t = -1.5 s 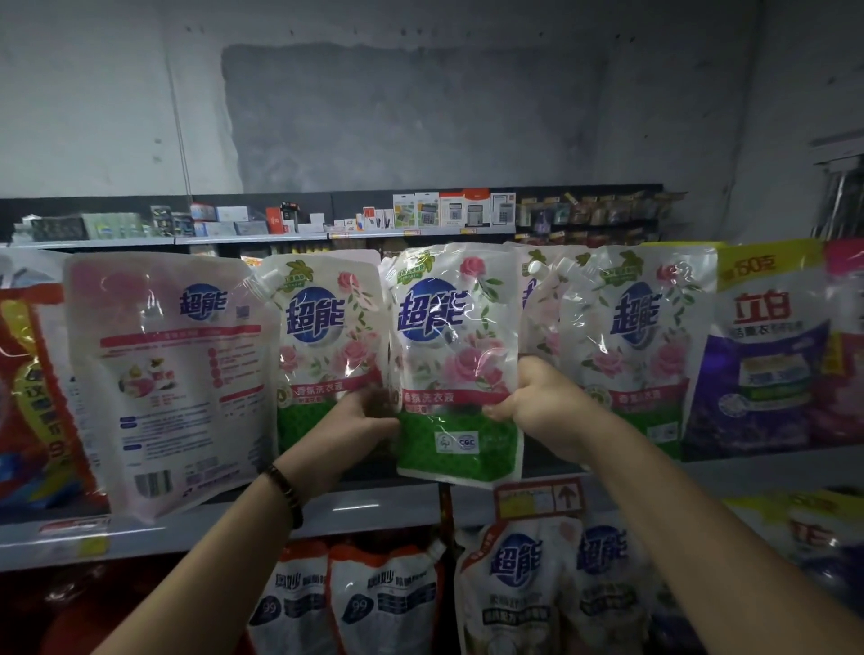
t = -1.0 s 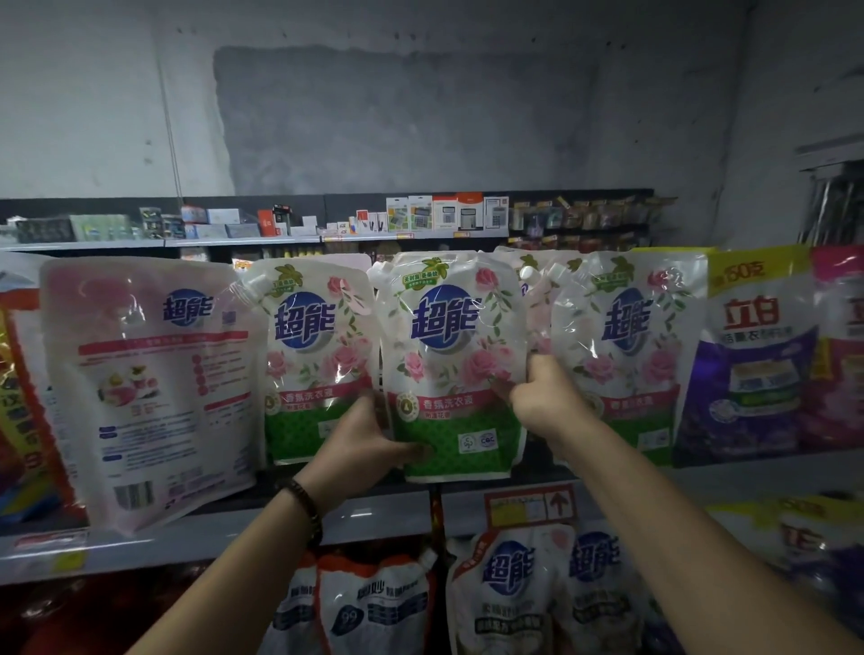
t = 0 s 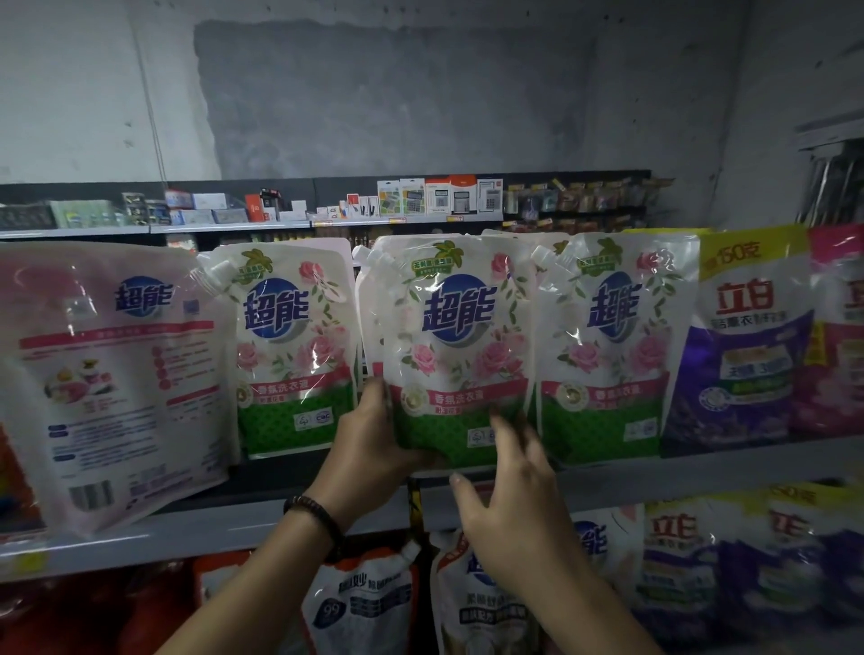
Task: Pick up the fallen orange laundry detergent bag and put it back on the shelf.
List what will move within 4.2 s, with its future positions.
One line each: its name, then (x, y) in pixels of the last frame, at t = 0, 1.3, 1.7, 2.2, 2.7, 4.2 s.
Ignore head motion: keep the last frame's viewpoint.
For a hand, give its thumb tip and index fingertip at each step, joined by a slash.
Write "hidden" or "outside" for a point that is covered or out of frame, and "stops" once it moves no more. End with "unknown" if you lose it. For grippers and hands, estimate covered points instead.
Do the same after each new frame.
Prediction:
white and green floral detergent pouch: (115, 381) (126, 378) (139, 370) (131, 371) (138, 377) (240, 376)
left hand: (446, 456)/(413, 389) (65, 473)/outside (90, 484)/(59, 428) (100, 496)/(77, 421) (126, 495)/(95, 420) (197, 441)/(193, 385)
right hand: (451, 464)/(495, 400) (82, 459)/(136, 395) (44, 460)/(123, 384) outside/(78, 404) (4, 452)/(116, 374) (242, 395)/(220, 370)

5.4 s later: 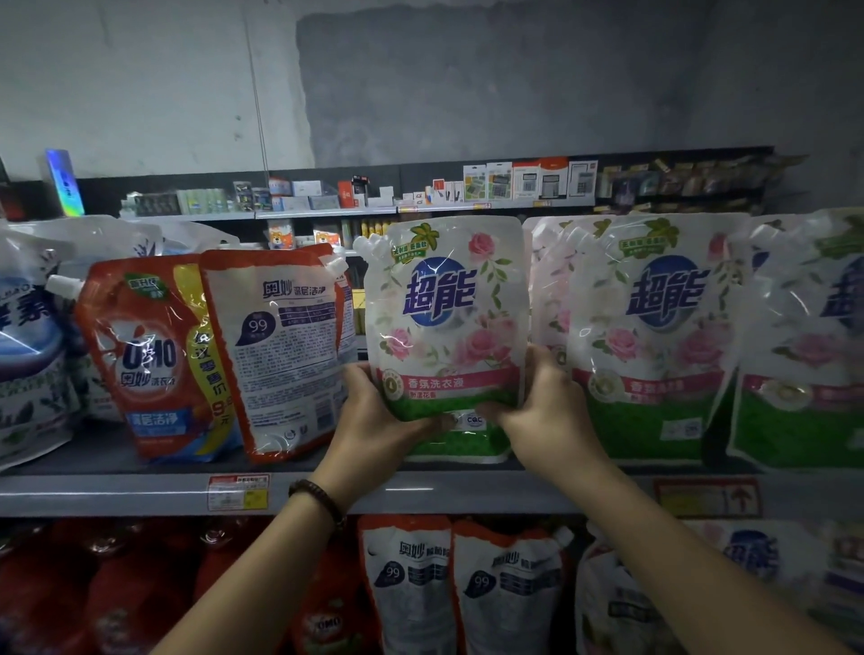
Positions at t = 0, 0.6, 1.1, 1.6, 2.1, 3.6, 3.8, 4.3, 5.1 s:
white and green floral detergent pouch: (447, 338) (457, 338) (467, 337) stops
small orange OMO detergent pouch: (506, 592) (506, 592) (506, 592) (506, 592) (506, 592) (500, 629) (499, 633) (505, 629) (520, 617)
left hand: (445, 423)/(392, 375) (456, 438)/(399, 377) (466, 441)/(412, 377) (437, 433)/(388, 370) (387, 510)/(377, 508) (493, 641)/(461, 563) (483, 631)/(462, 580) (477, 603)/(488, 591) (482, 636)/outside
right hand: (477, 406)/(501, 361) (497, 403)/(518, 363) (509, 405)/(539, 359) (552, 417)/(565, 395) (576, 524)/(580, 529) (518, 572)/(515, 594) (518, 582)/(518, 598) (540, 598)/(565, 535) (485, 613)/(506, 580)

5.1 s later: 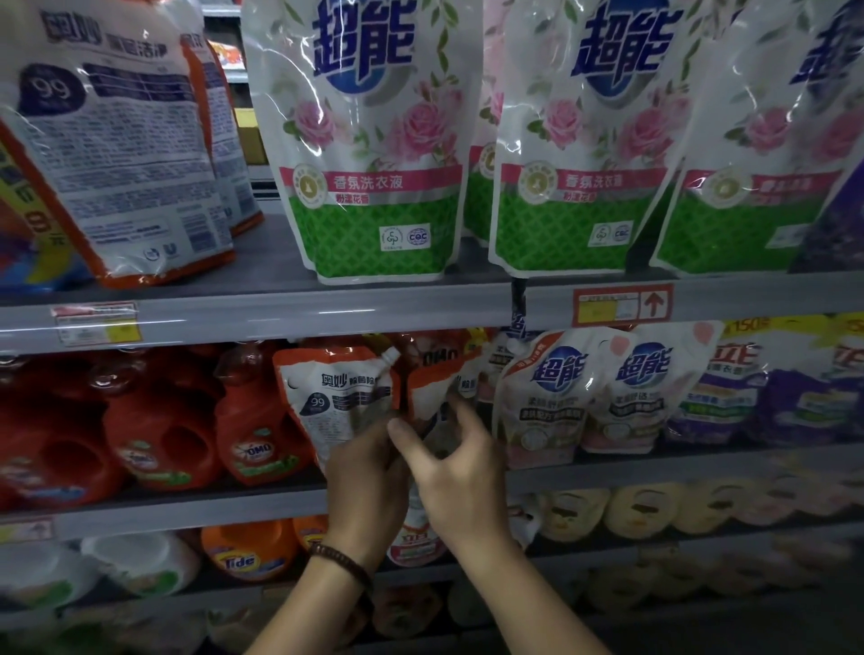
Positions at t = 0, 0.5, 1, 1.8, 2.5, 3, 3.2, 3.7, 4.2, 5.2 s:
small orange OMO detergent pouch: (435, 421) (432, 427) (447, 429) (460, 437) (444, 415) (448, 418) (451, 419) (453, 413) (448, 406) (448, 406)
small orange OMO detergent pouch: (335, 402) (335, 402) (335, 402) (335, 402) (335, 402) (335, 402) (335, 402) (335, 402) (335, 402) (316, 413)
left hand: (400, 441)/(416, 457) (444, 460)/(453, 468) (461, 446)/(463, 448) (395, 404)/(410, 402) (384, 398)/(395, 397) (389, 395)/(392, 406) (405, 398)/(397, 404) (396, 394)/(396, 388) (382, 424)/(376, 420) (279, 475)/(279, 460)
right hand: (396, 419)/(422, 392) (441, 401)/(429, 422) (476, 398)/(458, 406) (503, 374)/(484, 397) (499, 370)/(491, 353) (502, 376)/(493, 361) (507, 370)/(496, 370) (511, 375)/(510, 373) (460, 393)/(455, 397) (312, 375)/(321, 340)

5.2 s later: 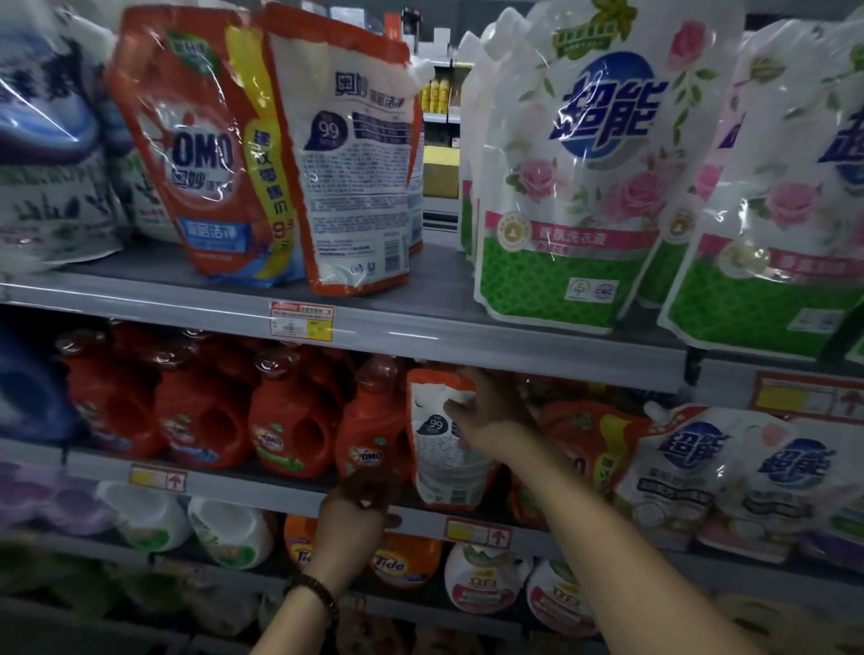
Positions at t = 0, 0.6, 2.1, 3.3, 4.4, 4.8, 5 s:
left hand: (393, 487)/(395, 473) (408, 452)/(406, 429) (435, 465)/(436, 472) (423, 396)/(428, 395) (435, 394)/(438, 388) (424, 401)/(432, 392) (415, 395)/(426, 387)
right hand: (446, 399)/(454, 366) (456, 410)/(460, 403) (462, 403)/(465, 395) (489, 418)/(468, 390) (483, 393)/(469, 391) (493, 397)/(488, 382) (502, 391)/(500, 384)

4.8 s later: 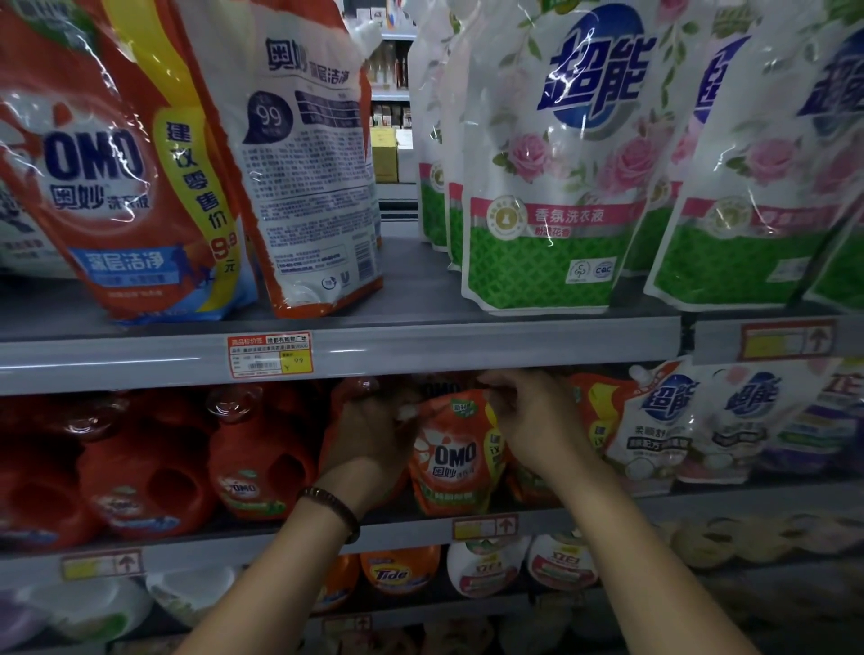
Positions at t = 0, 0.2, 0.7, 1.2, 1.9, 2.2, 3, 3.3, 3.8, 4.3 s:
small orange OMO detergent pouch: (455, 452) (455, 451) (439, 438) stops
orange OMO pouch with blue label: (302, 151) (302, 151) (302, 151) (302, 151) (302, 151) (300, 160) (337, 164) (359, 170) (395, 180) (354, 167)
left hand: (418, 411)/(424, 399) (409, 408)/(419, 396) (413, 427)/(414, 426) (344, 350)/(349, 354) (288, 273)/(213, 161) (313, 270)/(237, 163) (393, 297)/(358, 180) (399, 300)/(373, 198) (360, 246)/(318, 170) (360, 277)/(311, 180)
right hand: (491, 393)/(482, 378) (502, 386)/(498, 378) (453, 401)/(455, 413) (390, 329)/(393, 351) (277, 197)/(337, 141) (254, 193)/(333, 131) (325, 135)/(347, 139) (371, 136)/(364, 155) (410, 126)/(384, 180) (408, 123)/(371, 119)

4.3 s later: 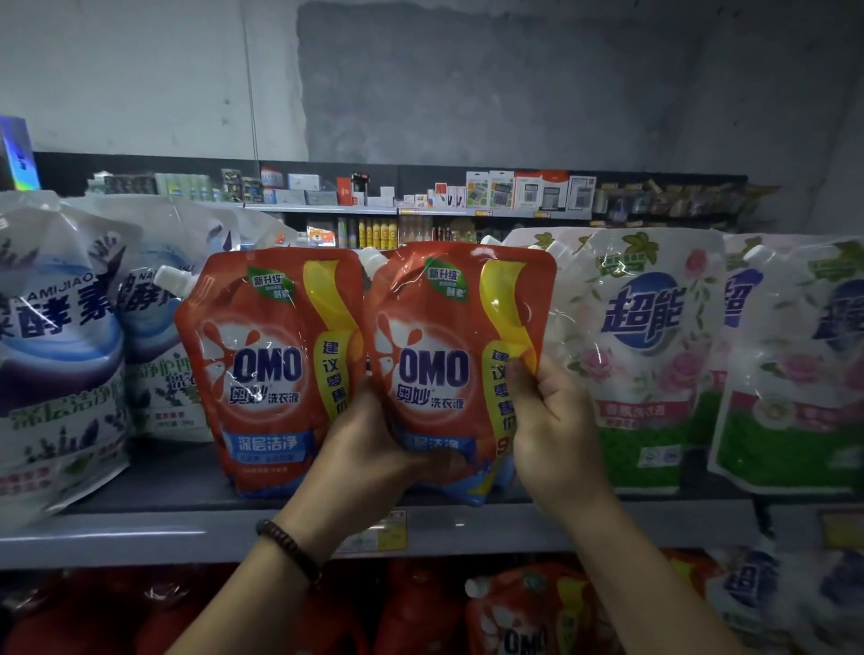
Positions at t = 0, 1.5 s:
left hand: (462, 465)/(423, 381) (448, 452)/(406, 394)
right hand: (511, 354)/(480, 347) (518, 374)/(501, 383)

